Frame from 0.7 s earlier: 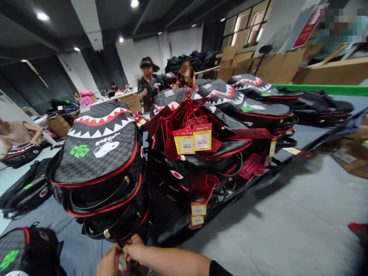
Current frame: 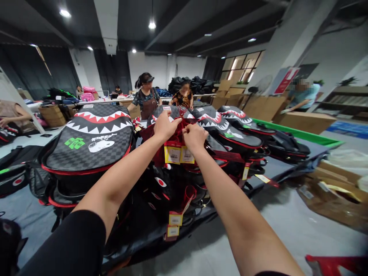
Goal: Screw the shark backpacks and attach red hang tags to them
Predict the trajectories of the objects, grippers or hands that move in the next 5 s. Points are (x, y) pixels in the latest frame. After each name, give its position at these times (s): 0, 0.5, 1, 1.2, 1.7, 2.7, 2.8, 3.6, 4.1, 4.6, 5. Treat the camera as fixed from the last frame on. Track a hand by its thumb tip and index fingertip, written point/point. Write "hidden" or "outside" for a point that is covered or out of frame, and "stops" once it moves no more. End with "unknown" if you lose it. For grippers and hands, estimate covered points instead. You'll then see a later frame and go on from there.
red hang tag with yellow label: (187, 154) (206, 166) (158, 255) outside (90, 238) (64, 256) (67, 250) (73, 250) (72, 259) (73, 258) (73, 253)
left hand: (180, 119)/(172, 114) (185, 116)/(180, 118) (129, 219)/(137, 214) (71, 240)/(78, 240) (49, 237)/(57, 234) (47, 233)/(51, 232) (47, 234)/(52, 235) (56, 235)/(62, 237) (62, 238)/(63, 239) (60, 235)/(62, 236) (60, 236)/(64, 237)
right hand: (184, 130)/(184, 131) (203, 133)/(201, 137) (123, 227)/(127, 226) (80, 249)/(79, 248) (67, 235)/(70, 226) (55, 230)/(57, 231) (53, 230)/(55, 232) (57, 233)/(57, 238) (62, 235)/(61, 242) (62, 232)/(59, 235) (61, 230)/(59, 232)

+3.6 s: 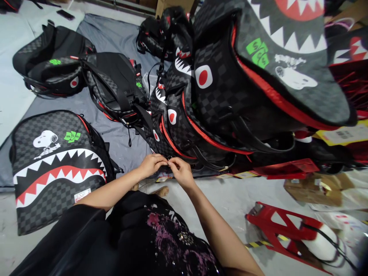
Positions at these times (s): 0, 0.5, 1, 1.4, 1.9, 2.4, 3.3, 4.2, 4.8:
left hand: (166, 163)/(168, 164) (166, 164)/(165, 165) (165, 162)/(164, 163) (166, 163)/(167, 164) (169, 163)/(167, 165) (170, 161)/(168, 163) (165, 162)/(165, 162) (166, 169)/(165, 165) outside/(355, 186)
right hand: (170, 162)/(168, 165) (168, 163)/(166, 167) (170, 161)/(169, 163) (172, 160)/(170, 162) (174, 161)/(172, 161) (174, 161)/(173, 160) (173, 165)/(172, 162) (171, 167)/(172, 168) outside

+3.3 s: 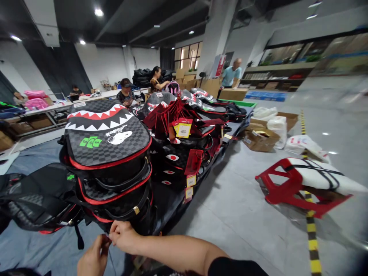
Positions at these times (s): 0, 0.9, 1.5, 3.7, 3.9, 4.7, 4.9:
red hang tag with yellow label: hidden hidden hidden hidden (205, 162) (98, 232) (102, 231)
left hand: (104, 244)/(107, 242) (100, 254)/(105, 248) (191, 166)/(189, 166) unknown
right hand: (112, 239)/(110, 238) (109, 246)/(109, 246) (192, 100)/(187, 101) unknown

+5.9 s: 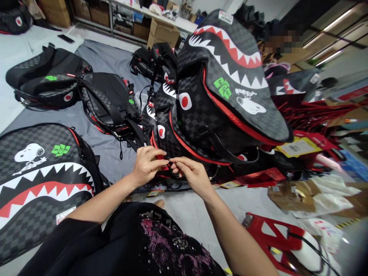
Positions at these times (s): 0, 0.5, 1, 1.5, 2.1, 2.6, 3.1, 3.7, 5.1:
red hang tag with yellow label: (161, 163) (164, 171) (162, 174) (158, 173) (157, 177) (157, 177) (157, 176) (159, 181) (156, 168)
left hand: (165, 164)/(168, 163) (169, 164)/(172, 165) (168, 166)/(165, 166) (170, 164)/(165, 164) (173, 167)/(167, 166) (174, 166)/(168, 166) (172, 165)/(169, 166) (174, 167)/(170, 166) outside
right hand: (176, 162)/(170, 161) (176, 163)/(171, 166) (171, 167)/(168, 166) (173, 163)/(172, 164) (175, 163)/(174, 162) (176, 163)/(175, 161) (177, 164)/(176, 162) (176, 163)/(176, 158) outside/(364, 119)

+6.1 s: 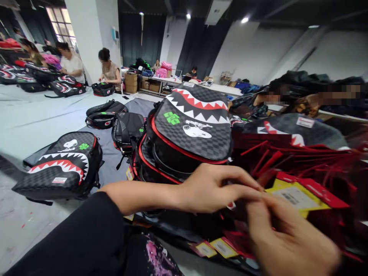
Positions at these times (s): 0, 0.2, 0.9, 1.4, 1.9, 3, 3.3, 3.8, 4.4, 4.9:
red hang tag with yellow label: (244, 222) (152, 181) (142, 148) (122, 145) (123, 144) (123, 147) (127, 152) (130, 153) (130, 154) (129, 151)
left hand: (266, 192)/(266, 195) (160, 149)/(161, 153) (136, 139)/(144, 140) (124, 142)/(140, 136) (135, 137)/(136, 138) (134, 141)/(137, 143) (139, 146)/(138, 146) (137, 147)/(138, 149) (139, 147)/(140, 148) (137, 145)/(139, 146)
right hand: (229, 189)/(221, 187) (161, 163)/(156, 161) (147, 145)/(151, 143) (146, 135)/(149, 136) (138, 131)/(139, 134) (138, 141)/(135, 142) (136, 143)/(137, 148) (134, 144)/(135, 146) stops

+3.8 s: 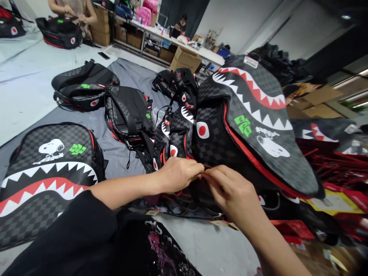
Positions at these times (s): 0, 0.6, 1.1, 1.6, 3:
red hang tag with yellow label: (193, 186) (194, 188) (193, 184) (194, 183) (200, 180)
right hand: (206, 177)/(202, 177) (208, 176)/(205, 178) (207, 175)/(204, 177) (207, 174)/(205, 177) (213, 172)/(213, 174)

